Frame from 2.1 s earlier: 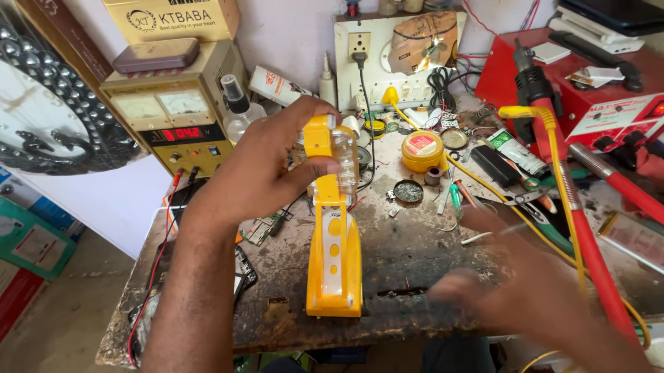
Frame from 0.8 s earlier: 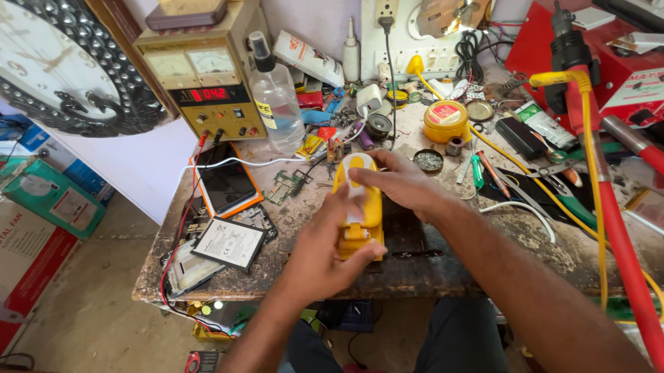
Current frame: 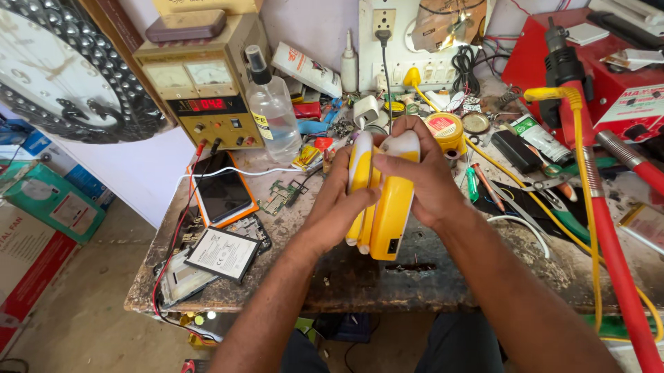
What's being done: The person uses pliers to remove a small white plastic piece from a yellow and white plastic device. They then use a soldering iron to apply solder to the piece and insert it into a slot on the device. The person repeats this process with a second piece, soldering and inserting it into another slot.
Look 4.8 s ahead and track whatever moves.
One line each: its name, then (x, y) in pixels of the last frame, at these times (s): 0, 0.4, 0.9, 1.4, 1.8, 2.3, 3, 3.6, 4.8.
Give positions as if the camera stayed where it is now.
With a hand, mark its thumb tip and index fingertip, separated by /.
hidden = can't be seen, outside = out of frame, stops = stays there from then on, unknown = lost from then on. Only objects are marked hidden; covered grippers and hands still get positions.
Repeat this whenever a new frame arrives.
yellow and white folding lamp: (382, 197) (394, 181) (413, 170) (378, 160) (373, 144) (371, 147) (360, 135) (362, 163) (368, 137)
metal tweezers: (517, 207) (517, 207) (517, 207) (517, 207) (517, 207) (517, 207) (517, 207) (517, 207) (459, 206)
left hand: (374, 194)/(372, 146) (366, 173)/(354, 120) (325, 163)/(386, 119) (326, 138)/(378, 135) (329, 127)/(372, 110) (374, 184)/(349, 115) (355, 163)/(341, 103) (344, 189)/(357, 132) (359, 162)/(348, 110)
right hand: (378, 160)/(394, 134) (417, 150)/(440, 125) (391, 192)/(444, 162) (437, 185)/(448, 119) (407, 124)/(405, 78) (396, 131)/(407, 120) (384, 143)/(395, 116) (505, 186)/(511, 180) (398, 149)/(410, 138)

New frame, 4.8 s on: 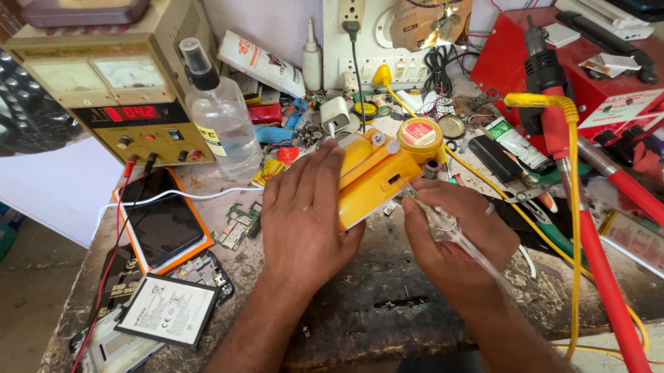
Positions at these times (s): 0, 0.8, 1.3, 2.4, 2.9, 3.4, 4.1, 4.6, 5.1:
yellow and white folding lamp: (363, 181) (358, 182) (365, 180) (367, 185) (364, 190) (365, 195) (368, 194) stops
metal tweezers: (459, 240) (437, 238) (440, 240) (442, 231) (440, 224) (441, 228) (436, 236) (439, 235) (446, 235)
left hand: (350, 212)/(335, 147) (343, 211)/(333, 148) (349, 212)/(340, 149) (364, 211)/(339, 146) (361, 224)/(338, 156) (361, 225)/(342, 159) (363, 224)/(345, 161) stops
right hand: (407, 200)/(427, 190) (395, 203)/(404, 191) (403, 203)/(413, 194) (410, 197)/(422, 192) (408, 201)/(413, 188) (408, 204)/(412, 196) (409, 213)/(412, 202) (410, 213)/(411, 203) (414, 211)/(416, 201)

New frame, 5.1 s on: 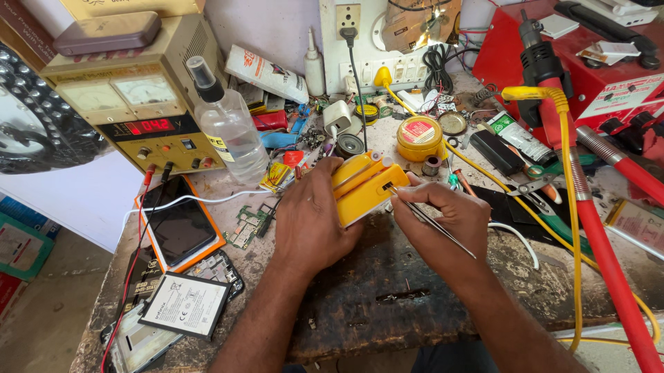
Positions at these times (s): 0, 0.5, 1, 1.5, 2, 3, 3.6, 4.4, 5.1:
yellow and white folding lamp: (357, 189) (357, 188) (357, 187) (356, 189) (354, 191) (344, 192) (336, 184) (343, 185) (343, 193)
metal tweezers: (435, 224) (436, 224) (435, 226) (435, 225) (527, 163) (490, 188) stops
small white plastic piece: (389, 209) (389, 209) (389, 209) (389, 209) (389, 209) (396, 197) (369, 192) (368, 198) (411, 213)
left hand: (356, 218)/(334, 159) (357, 214)/(335, 158) (359, 216)/(336, 158) (354, 217)/(335, 159) (346, 218)/(336, 162) (335, 220)/(334, 165) (333, 208)/(325, 154) (333, 208)/(340, 163) (354, 228)/(353, 178)
right hand: (398, 200)/(400, 191) (399, 200)/(402, 191) (398, 200)/(401, 190) (395, 201)/(398, 192) (489, 189)/(497, 185) (404, 202)/(398, 196) (375, 189)/(371, 182) (373, 198)/(378, 196) (419, 220)/(424, 210)

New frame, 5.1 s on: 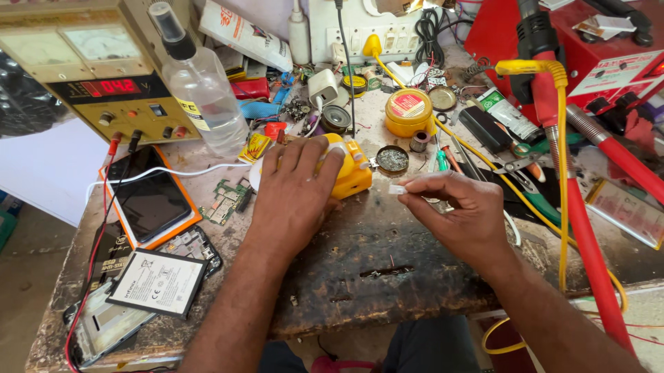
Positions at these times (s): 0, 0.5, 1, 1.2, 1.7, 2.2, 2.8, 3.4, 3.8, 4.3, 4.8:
yellow and white folding lamp: (327, 169) (309, 170) stops
small white plastic piece: (397, 190) (406, 187) (410, 199) (399, 195) (399, 190) (396, 180) (404, 180) (403, 183) stops
yellow soldering iron: (514, 67) (514, 67) (514, 67) (514, 67) (522, 66) (582, 179) (534, 230) (526, 229) (525, 231) stops
left hand: (338, 204)/(339, 152) (401, 203)/(403, 179) (397, 207)/(405, 195) (393, 203)/(396, 194) (390, 197)/(401, 179) (385, 187)/(393, 175) (393, 189)/(397, 178) (393, 194)/(398, 181) stops
right hand: (406, 197)/(411, 187) (413, 198)/(420, 186) (412, 213)/(418, 201) (424, 205)/(426, 191) (501, 94)/(540, 69) (613, 179)/(591, 178) (591, 227)/(565, 231) (577, 228)/(559, 230) (580, 232)/(560, 235) (578, 230)/(558, 232) (576, 226)/(556, 232)

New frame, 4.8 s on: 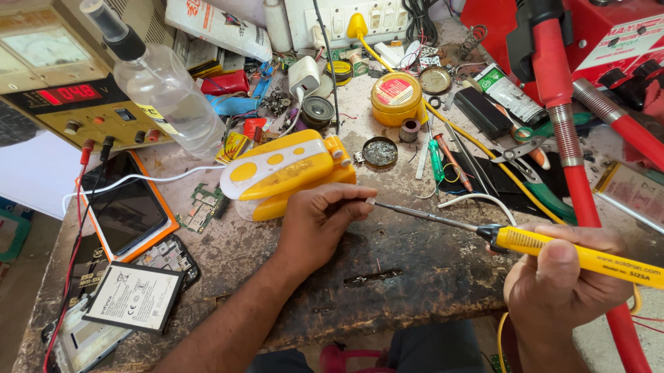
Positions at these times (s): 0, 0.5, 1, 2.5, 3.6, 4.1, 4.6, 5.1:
yellow soldering iron: (510, 237) (510, 235) (505, 238) (503, 241) (506, 244) (504, 243) (505, 248) (502, 253)
right hand: (566, 245)/(545, 246) (564, 245)/(546, 247) (559, 248)/(541, 248) (556, 251)/(547, 251) (550, 259)/(547, 256) (552, 256)/(544, 252) (554, 262)/(546, 255) (548, 260)/(541, 253)

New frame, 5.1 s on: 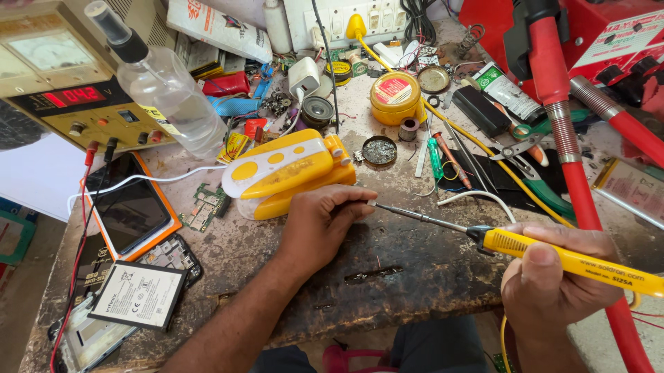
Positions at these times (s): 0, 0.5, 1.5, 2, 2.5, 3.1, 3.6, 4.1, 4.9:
small white plastic piece: (371, 202) (369, 199) stops
left hand: (367, 209)/(370, 194) (363, 205)/(369, 190) (361, 201)/(366, 186) (363, 203)/(367, 189) (359, 196)/(364, 183) (361, 201)/(366, 188) stops
right hand: (544, 250)/(538, 243) (542, 247)/(538, 239) (553, 251)/(544, 241) (524, 250)/(534, 241) (556, 252)/(558, 239) (532, 248)/(536, 244) (548, 248)/(543, 241) (547, 246)/(544, 242) (552, 251)/(544, 241)

